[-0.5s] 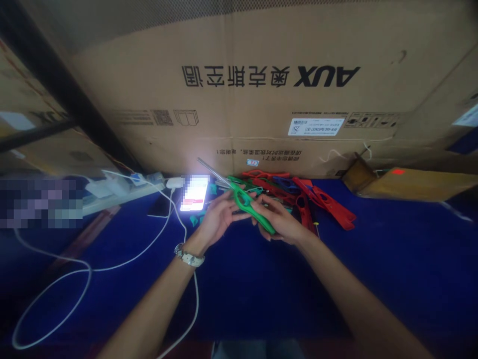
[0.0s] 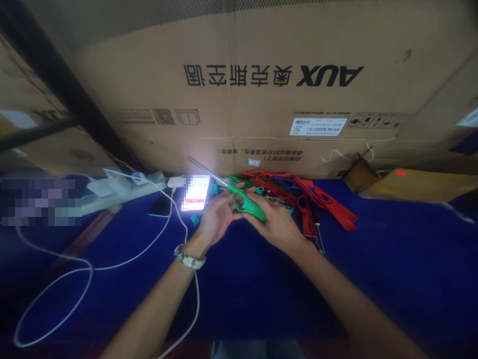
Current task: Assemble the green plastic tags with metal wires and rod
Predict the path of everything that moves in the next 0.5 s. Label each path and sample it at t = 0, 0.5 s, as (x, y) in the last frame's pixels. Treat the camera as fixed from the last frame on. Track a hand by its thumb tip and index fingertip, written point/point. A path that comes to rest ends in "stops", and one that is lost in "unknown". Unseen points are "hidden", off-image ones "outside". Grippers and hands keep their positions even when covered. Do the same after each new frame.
left hand: (237, 192)/(246, 184) (226, 180)/(241, 184)

